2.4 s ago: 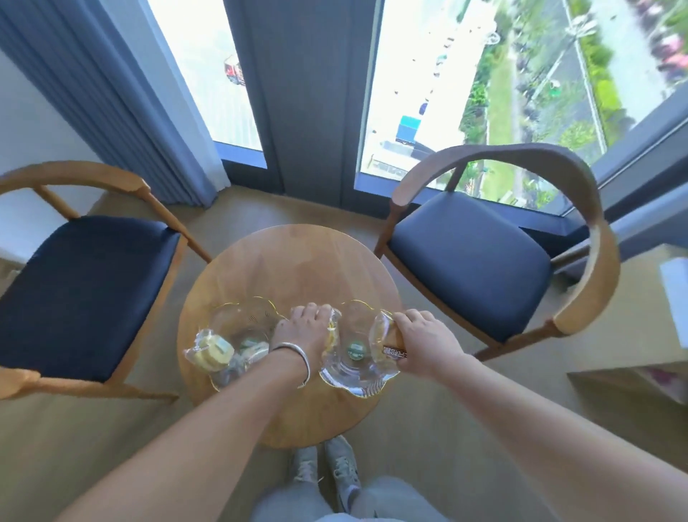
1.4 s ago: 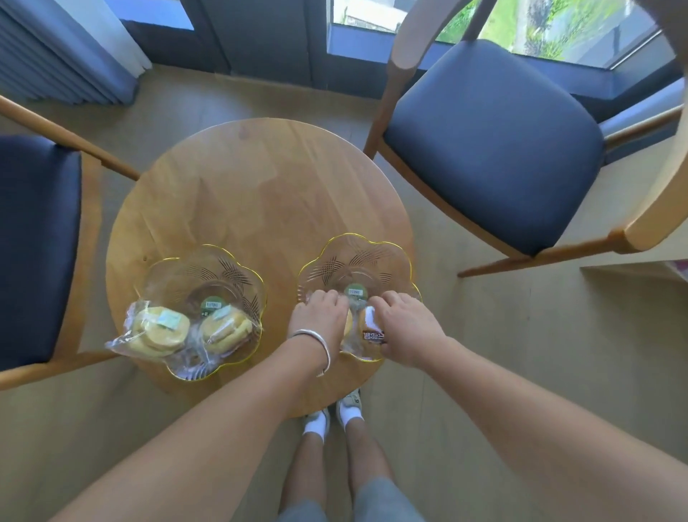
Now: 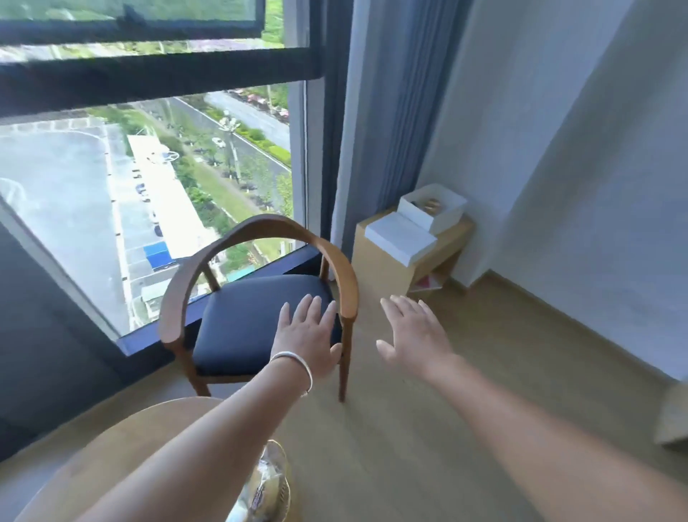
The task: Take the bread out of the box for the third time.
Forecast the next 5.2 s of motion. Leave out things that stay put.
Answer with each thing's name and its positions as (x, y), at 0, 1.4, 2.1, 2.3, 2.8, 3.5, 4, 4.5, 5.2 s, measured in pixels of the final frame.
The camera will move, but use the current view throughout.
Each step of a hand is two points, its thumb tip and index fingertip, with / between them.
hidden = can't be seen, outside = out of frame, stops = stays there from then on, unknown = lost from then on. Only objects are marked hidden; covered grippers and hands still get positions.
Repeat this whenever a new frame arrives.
left hand: (342, 336)/(333, 295) (581, 304)/(587, 275) (567, 225)/(570, 204) (561, 215)/(563, 196) (548, 187)/(546, 171) (479, 168)/(468, 157) (433, 173)/(421, 167) (424, 197)/(412, 191) (415, 211)/(410, 200)
right hand: (376, 335)/(384, 292) (630, 337)/(647, 321) (604, 245)/(619, 236) (596, 231)/(608, 223) (576, 195)/(580, 186) (499, 170)/(494, 160) (455, 173)/(446, 165) (443, 195)/(429, 187) (437, 204)/(421, 197)

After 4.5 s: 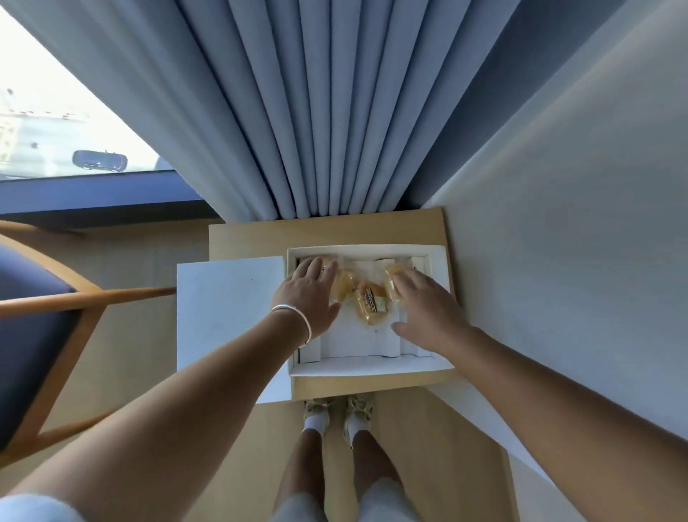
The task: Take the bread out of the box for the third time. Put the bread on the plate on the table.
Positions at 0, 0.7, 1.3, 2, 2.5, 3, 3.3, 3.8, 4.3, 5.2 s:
wrapped pale bread with green label: hidden hidden hidden (284, 221) (187, 240) outside outside hidden hidden hidden
wrapped pale yellow bread: (396, 281) (392, 284) (406, 280) (401, 251) (321, 259) outside outside hidden hidden hidden
left hand: (341, 298)/(333, 254) (324, 295)/(342, 256) (323, 292)/(339, 221) (268, 265)/(273, 154) (175, 286)/(137, 178) outside unknown
right hand: (393, 326)/(392, 270) (409, 299)/(388, 257) (415, 312)/(403, 229) (414, 285)/(395, 166) (341, 280)/(283, 180) (18, 497)/outside unknown

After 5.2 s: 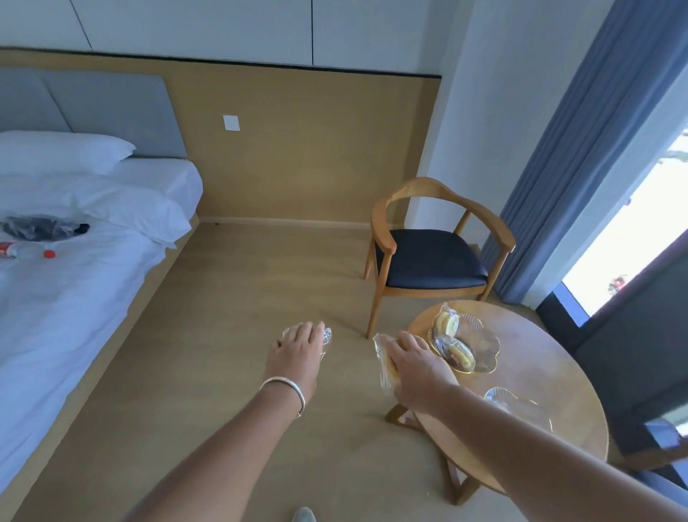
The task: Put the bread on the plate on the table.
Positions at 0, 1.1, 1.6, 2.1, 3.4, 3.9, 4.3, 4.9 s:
wrapped pale bread with green label: (323, 339) (413, 230) (493, 275) (493, 312) (460, 340) (459, 341) (459, 341) hidden
wrapped pale yellow bread: (387, 364) (436, 249) (514, 311) (504, 337) (474, 353) (474, 356) (474, 356) hidden
left hand: (306, 359)/(316, 317) (402, 226)/(421, 205) (481, 261)/(503, 255) (493, 291)/(509, 292) (485, 329)/(482, 326) (485, 314)/(495, 311) (543, 317)/(574, 308) (625, 490)/outside
right hand: (397, 382)/(380, 331) (436, 252)/(443, 224) (510, 306)/(536, 294) (498, 324)/(522, 324) (479, 339)/(487, 347) (485, 338)/(504, 350) (542, 339)/(579, 354) outside

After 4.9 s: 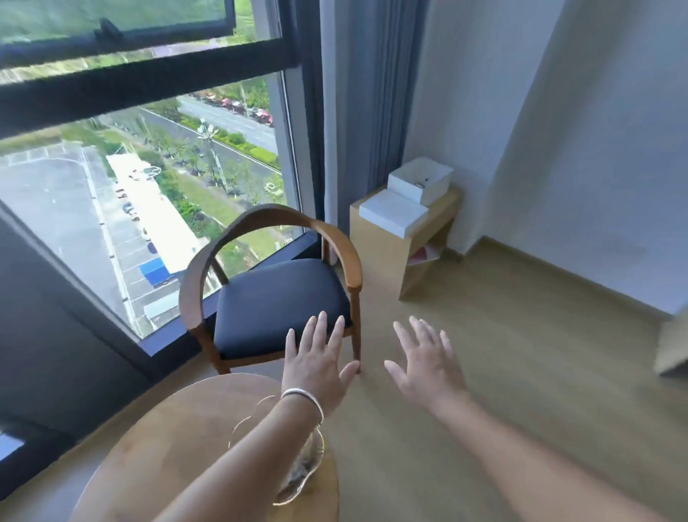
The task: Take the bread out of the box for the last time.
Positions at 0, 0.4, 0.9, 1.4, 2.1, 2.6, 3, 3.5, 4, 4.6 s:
left hand: (355, 357)/(338, 314) (499, 316)/(489, 270) (551, 260)/(548, 225) (547, 198)/(544, 172) (539, 145)/(533, 125) (506, 128)/(497, 114) (457, 120)/(446, 109) (420, 120)/(406, 112) (417, 153)/(403, 144) (410, 187)/(406, 177)
right hand: (386, 358)/(398, 319) (529, 327)/(549, 294) (580, 276)/(602, 252) (576, 207)/(595, 189) (564, 147)/(572, 133) (524, 131)/(527, 120) (477, 117)/(474, 107) (433, 122)/(424, 114) (425, 150)/(415, 144) (421, 190)/(410, 180)

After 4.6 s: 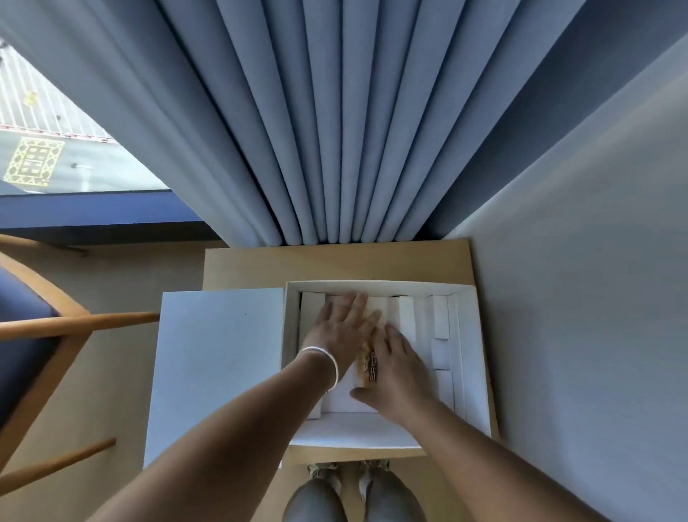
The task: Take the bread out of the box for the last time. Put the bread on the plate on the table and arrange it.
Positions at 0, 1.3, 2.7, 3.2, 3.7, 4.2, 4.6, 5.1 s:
wrapped golden bread with green label: (367, 326) outside hidden hidden hidden hidden hidden hidden
wrapped bread with brown label: (369, 364) outside hidden hidden hidden hidden hidden hidden
left hand: (348, 339)/(376, 302) outside unknown
right hand: (349, 386)/(376, 319) outside unknown

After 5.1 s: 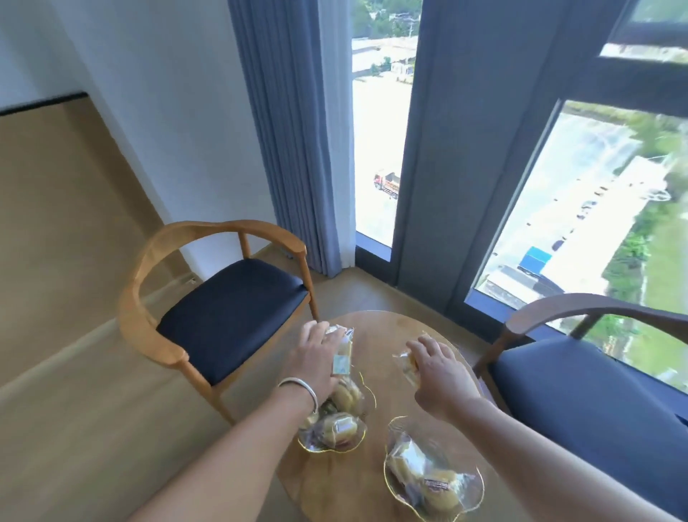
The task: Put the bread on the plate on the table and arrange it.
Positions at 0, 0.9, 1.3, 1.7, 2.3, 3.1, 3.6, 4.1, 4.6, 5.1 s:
wrapped bread with brown label: (441, 489) (441, 489) (441, 489) (441, 489) (441, 489) (441, 489) (441, 489) (439, 491) (431, 478) (418, 469)
wrapped golden bread with green label: (341, 352) (423, 409) (427, 435) (429, 445) (433, 438) (423, 436) stops
wrapped bread with brown label: (409, 366) (457, 434) (446, 444) (446, 448) (461, 442) (454, 452) stops
left hand: (344, 375)/(342, 326) (417, 424)/(434, 383) (422, 447)/(430, 409) (423, 455)/(433, 412) (443, 427)/(429, 418) (439, 407)/(435, 381) (392, 495)/(401, 457) (393, 469)/(407, 461) (384, 456)/(392, 430) (303, 398)/(307, 378)
right hand: (424, 386)/(409, 339) (475, 465)/(466, 412) (448, 464)/(455, 422) (445, 462)/(453, 437) (455, 440)/(466, 436) (451, 434)/(469, 416) (427, 513)/(446, 477) outside/(442, 491) (425, 508)/(429, 488) (330, 429)/(347, 404)

